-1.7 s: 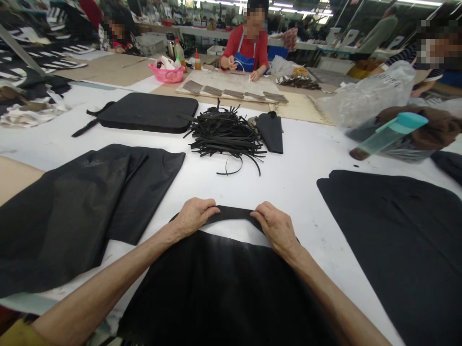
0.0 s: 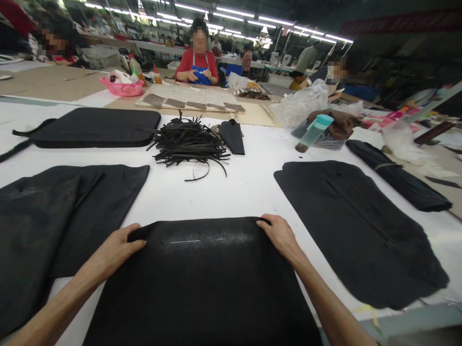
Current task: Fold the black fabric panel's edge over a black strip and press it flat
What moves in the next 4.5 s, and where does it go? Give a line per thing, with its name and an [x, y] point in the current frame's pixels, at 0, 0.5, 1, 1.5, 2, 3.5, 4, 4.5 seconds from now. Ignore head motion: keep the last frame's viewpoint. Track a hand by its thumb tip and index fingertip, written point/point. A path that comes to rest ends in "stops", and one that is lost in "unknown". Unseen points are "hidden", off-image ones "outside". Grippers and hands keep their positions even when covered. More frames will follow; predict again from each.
black fabric panel with a slit: [205, 284] [210, 272] [215, 265] [216, 260] [218, 258] [162, 276] [135, 276] [182, 282]
left hand: [148, 240]/[146, 235] [145, 239]/[151, 224] [152, 232]/[158, 222] [153, 228]/[154, 223] [154, 228]/[155, 223] [149, 224]/[161, 230] [131, 216]/[149, 228] [152, 245]/[158, 230]
right hand: [259, 221]/[259, 225] [264, 213]/[261, 221] [271, 238]/[255, 221] [270, 235]/[257, 224] [271, 233]/[259, 226] unknown

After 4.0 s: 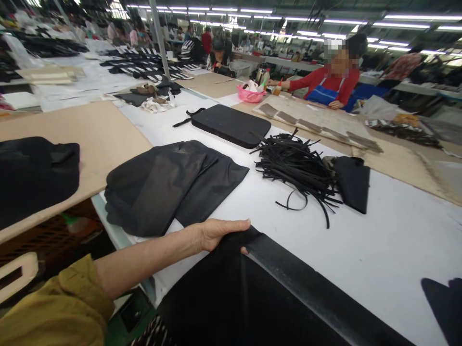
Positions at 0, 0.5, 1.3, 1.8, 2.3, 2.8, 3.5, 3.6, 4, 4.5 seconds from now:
black fabric panel with a slit: [263, 308] [266, 329] [267, 337] [274, 334] [284, 343] [279, 302] [274, 340] stops
thin black strip: [295, 207] [295, 207] [295, 207] [295, 207] [295, 207] [295, 207] [299, 205] [297, 206] [397, 283] [346, 302]
thin black strip: hidden hidden hidden hidden hidden hidden hidden [324, 200] outside hidden
left hand: [250, 222]/[255, 242] [243, 254]/[249, 242] [228, 256]/[241, 253] [226, 255]/[246, 246] [223, 249]/[243, 246] [216, 229]/[228, 228] [269, 222]/[271, 228] [268, 223]/[269, 229] [289, 251]/[296, 259] outside

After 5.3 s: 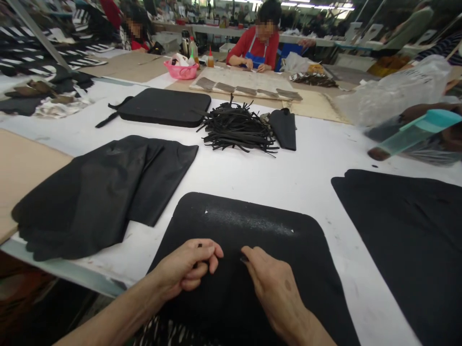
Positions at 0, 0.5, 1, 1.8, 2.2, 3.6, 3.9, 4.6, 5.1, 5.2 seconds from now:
thin black strip: [242, 258] [227, 270] [244, 245] [250, 225] stops
left hand: [219, 245]/[222, 253] [221, 267]/[215, 274] [201, 233]/[196, 243] [198, 214]/[199, 219] [200, 214]/[199, 218] [202, 213]/[198, 218] [204, 213]/[199, 219] [203, 213]/[199, 218] [201, 213]/[200, 213] [199, 213]/[200, 212]
right hand: [251, 258]/[240, 251] [240, 273]/[232, 254] [289, 253]/[292, 266] [296, 235]/[300, 247] [295, 233]/[300, 247] [299, 233]/[302, 246] [303, 234]/[306, 246] [300, 233]/[304, 245] [298, 234]/[304, 242] [301, 234]/[302, 241]

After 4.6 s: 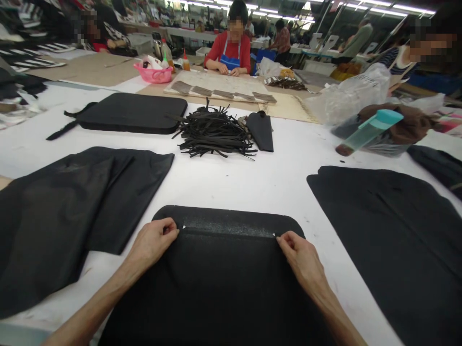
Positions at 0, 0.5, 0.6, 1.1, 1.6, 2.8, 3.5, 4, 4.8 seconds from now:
thin black strip: hidden hidden hidden [130, 265] [130, 265] [149, 279] [230, 235] [232, 237] [223, 232]
left hand: [176, 230]/[173, 237] [174, 231]/[173, 231] [172, 231]/[173, 230] [206, 262]/[225, 248] [192, 263]/[215, 248] [206, 272]/[220, 236] [183, 238]/[180, 242] [184, 229]/[187, 224] [176, 228]/[177, 230]
right hand: [279, 237]/[283, 249] [278, 238]/[283, 245] [279, 238]/[282, 245] [242, 254]/[230, 237] [250, 256]/[235, 239] [206, 267]/[195, 267] [273, 236]/[279, 254] [280, 232]/[279, 234] [263, 237]/[267, 250]

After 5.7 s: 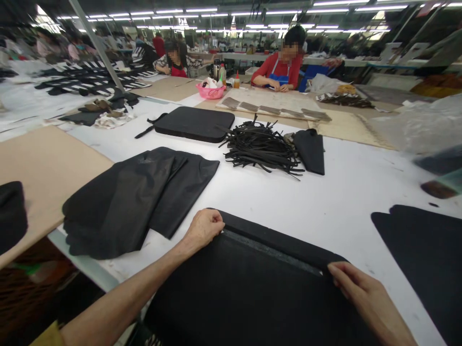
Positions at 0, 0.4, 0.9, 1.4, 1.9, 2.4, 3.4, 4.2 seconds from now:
thin black strip: [275, 245] [274, 245] [272, 244] [271, 243] [277, 246] [273, 244] [265, 243] [266, 245]
left hand: [222, 225]/[221, 229] [221, 225]/[221, 229] [221, 226]/[221, 229] [222, 226]/[225, 226] [222, 241]/[239, 232] [217, 240]/[233, 232] [243, 259]/[257, 245] [203, 236]/[218, 229]
right hand: [328, 265]/[330, 275] [326, 263]/[329, 277] [326, 262]/[330, 278] [327, 263]/[331, 279] [328, 265]/[331, 278] [327, 265]/[332, 278] [283, 263]/[270, 245] [341, 289]/[318, 268]

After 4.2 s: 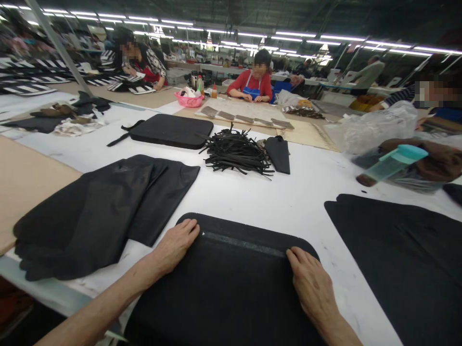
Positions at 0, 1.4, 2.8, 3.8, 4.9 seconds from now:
black fabric panel with a slit: [235, 291] [238, 302] [233, 296] [241, 297] [238, 298]
left hand: [186, 238]/[200, 230] [248, 258]/[259, 249] [204, 240]/[208, 241] [231, 245]/[232, 251] [229, 261]/[237, 259]
right hand: [302, 264]/[286, 251] [270, 225]/[271, 232] [283, 262]/[280, 268] [247, 251]/[243, 254] [250, 264]/[245, 257]

